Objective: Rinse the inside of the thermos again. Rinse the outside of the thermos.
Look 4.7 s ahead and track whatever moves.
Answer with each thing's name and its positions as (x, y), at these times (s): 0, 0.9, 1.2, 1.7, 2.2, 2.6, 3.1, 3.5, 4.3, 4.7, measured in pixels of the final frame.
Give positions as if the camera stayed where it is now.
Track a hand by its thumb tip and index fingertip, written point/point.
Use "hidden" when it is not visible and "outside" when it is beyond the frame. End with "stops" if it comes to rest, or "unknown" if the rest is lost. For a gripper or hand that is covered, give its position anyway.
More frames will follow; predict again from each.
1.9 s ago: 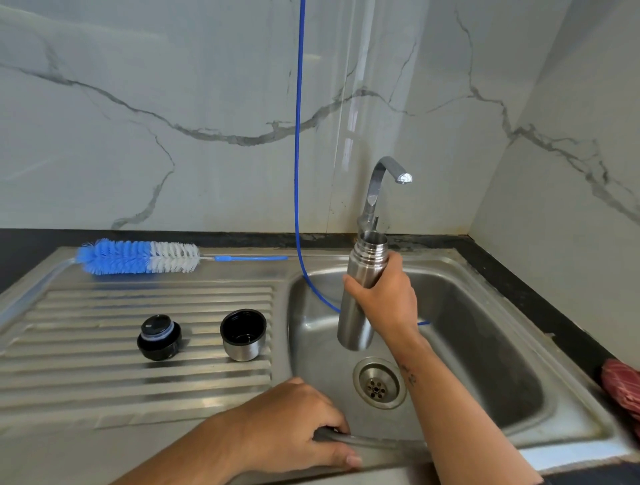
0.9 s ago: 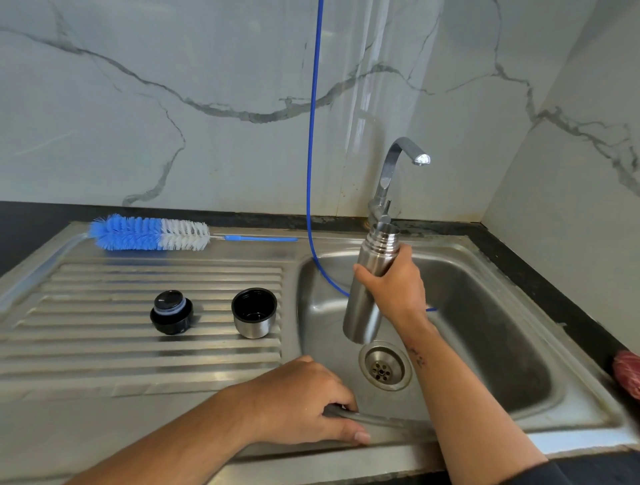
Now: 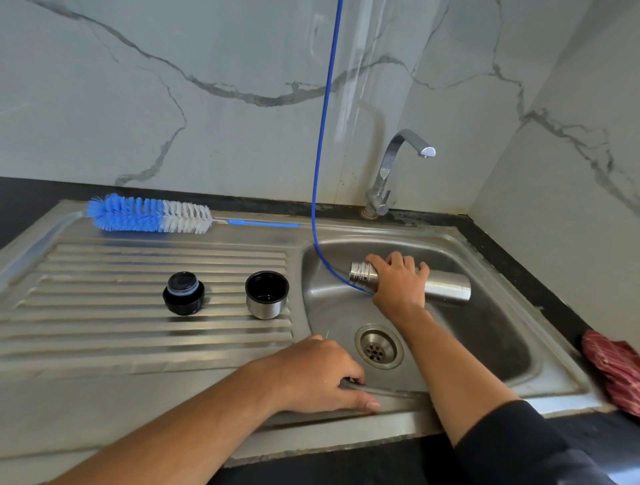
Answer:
stainless steel thermos: (412, 282) (394, 271) (402, 270) (403, 270) (387, 274) (379, 263) (358, 257) (358, 254) (361, 245) (371, 227)
left hand: (383, 403)/(359, 390) (381, 400)/(358, 388) (381, 401)/(357, 390) (381, 401)/(358, 391) (371, 308)/(359, 284) (390, 292)/(369, 264) (376, 285)/(351, 263) (375, 284)/(351, 262) (386, 268)/(358, 246) (399, 229)/(377, 220)
right hand: (379, 293)/(371, 258) (363, 298)/(351, 277) (372, 294)/(357, 270) (372, 290)/(357, 263) (373, 254)/(390, 236) (374, 234)/(387, 219) (390, 199)/(392, 199) (378, 196)/(377, 197) (401, 256)/(393, 280) (408, 237)/(388, 251)

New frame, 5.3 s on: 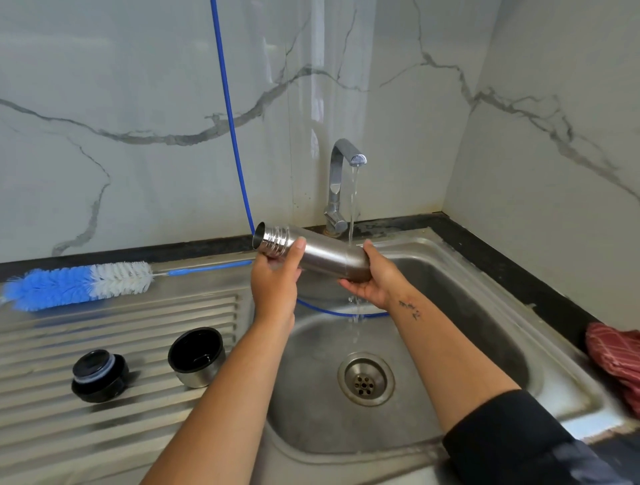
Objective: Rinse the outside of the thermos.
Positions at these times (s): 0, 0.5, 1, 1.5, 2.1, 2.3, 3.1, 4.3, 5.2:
stainless steel thermos: (316, 253) (343, 250) (360, 250) (347, 253) (333, 266) (335, 266) (334, 262) (327, 265) (332, 256)
left hand: (301, 243)/(288, 238) (304, 257)/(310, 268) (299, 261)/(308, 295) (296, 257)/(309, 273) (278, 258)/(289, 270) (282, 255)/(292, 267) (284, 246)/(286, 256) (278, 237)/(286, 253) (275, 245)/(286, 257)
right hand: (361, 241)/(355, 257) (393, 211)/(385, 226) (390, 197)/(403, 201) (391, 206)/(382, 222) (316, 245)/(321, 267) (344, 235)/(351, 254) (371, 235)/(369, 247) (351, 239)/(349, 264) (383, 233)/(375, 237)

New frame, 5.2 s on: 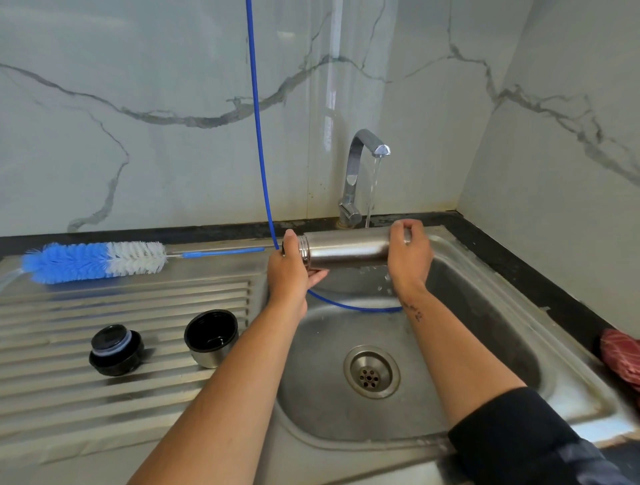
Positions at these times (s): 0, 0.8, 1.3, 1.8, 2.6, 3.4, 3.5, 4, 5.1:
stainless steel thermos: (347, 247) (354, 257) (343, 258) (347, 250) (348, 255) (344, 253) (345, 253) (352, 259) (323, 243)
left hand: (291, 233)/(301, 246) (300, 233)/(303, 246) (293, 235)/(296, 245) (292, 233)/(301, 246) (294, 232)/(300, 246) (289, 231)/(300, 243) (287, 238)/(305, 252) (298, 232)/(303, 245) (264, 232)/(273, 240)
right hand: (400, 227)/(391, 230) (337, 229)/(336, 250) (352, 233)/(352, 256) (396, 229)/(390, 236) (343, 228)/(345, 251) (384, 229)/(381, 239) (392, 225)/(389, 234) (333, 228)/(335, 254) (364, 211)/(375, 219)

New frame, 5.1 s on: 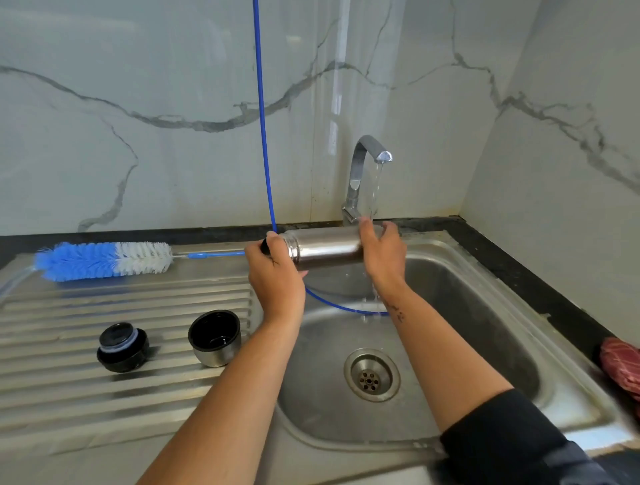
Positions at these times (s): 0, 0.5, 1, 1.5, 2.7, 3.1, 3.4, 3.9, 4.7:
stainless steel thermos: (325, 246) (314, 242) (315, 239) (309, 243) (310, 247) (310, 248) (309, 246) (335, 249) (334, 245)
left hand: (267, 234)/(276, 242) (244, 238)/(256, 244) (244, 247)/(259, 251) (247, 244)/(256, 249) (251, 237)/(262, 248) (251, 239)/(262, 251) (251, 239)/(260, 251) (284, 237)/(287, 244) (342, 291)/(321, 258)
right hand: (366, 215)/(377, 223) (347, 198)/(355, 218) (350, 196)/(359, 210) (344, 204)/(356, 232) (340, 213)/(341, 214) (358, 202)/(355, 208) (369, 214)/(367, 216) (365, 222)/(362, 249) (311, 241)/(360, 205)

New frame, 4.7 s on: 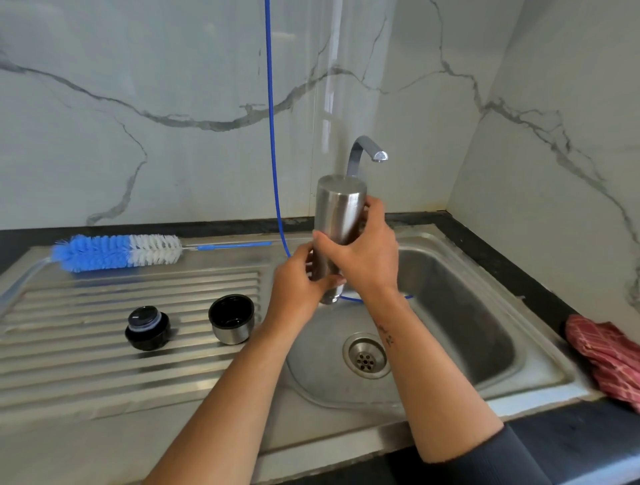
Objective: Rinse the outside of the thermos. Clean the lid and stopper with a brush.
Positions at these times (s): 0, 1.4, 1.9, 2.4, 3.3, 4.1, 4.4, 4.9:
stainless steel thermos: (337, 235) (257, 281) (9, 266) (1, 264) outside outside stops
steel cup lid with black interior: (232, 318) (232, 318) (232, 318) (232, 318) hidden (241, 310) (260, 270) (253, 275)
left hand: (344, 276)/(324, 247) (259, 349)/(217, 307) (15, 330)/outside (11, 312)/outside outside (181, 258)/(185, 257) (222, 263)/(243, 279) (232, 263)/(264, 269)
right hand: (317, 231)/(360, 199) (189, 279)/(247, 215) outside outside outside/(45, 208) (218, 324)/(246, 270) (236, 289)/(269, 231) (356, 242)/(360, 235)

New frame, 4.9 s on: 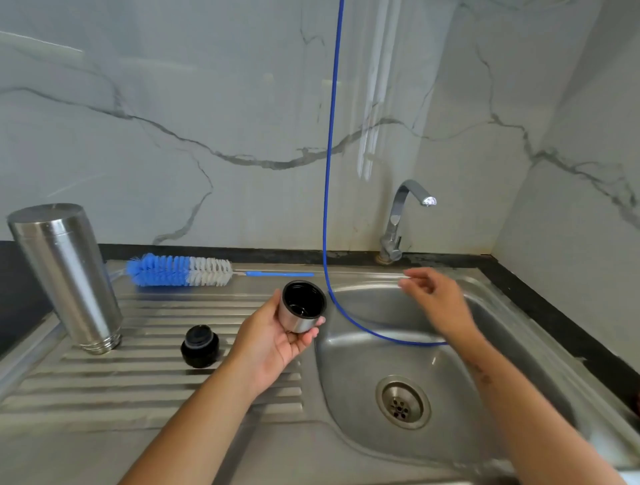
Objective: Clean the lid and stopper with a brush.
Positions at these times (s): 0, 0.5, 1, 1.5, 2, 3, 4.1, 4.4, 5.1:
steel cup lid with black interior: (301, 306) (300, 304) (303, 307) (305, 308) (286, 296) (261, 288) (322, 310) (388, 289) (410, 284)
blue and white bottle brush: (192, 271) (192, 271) (192, 271) (192, 271) (192, 271) (192, 270) (464, 174) (481, 193) (487, 189)
left hand: (283, 292)/(310, 301) (280, 292)/(305, 296) (282, 293)/(308, 299) (284, 291)/(310, 299) (264, 283)/(289, 287) (239, 279)/(262, 283) (299, 296)/(330, 307) (372, 270)/(385, 284) (402, 263)/(414, 284)
right hand: (400, 282)/(404, 275) (399, 237)/(399, 238) (391, 236)/(391, 239) (384, 239)/(387, 239) (420, 236)/(422, 238) (269, 280)/(275, 284) (453, 263)/(438, 266) (459, 270)/(444, 274) (462, 268)/(445, 271)

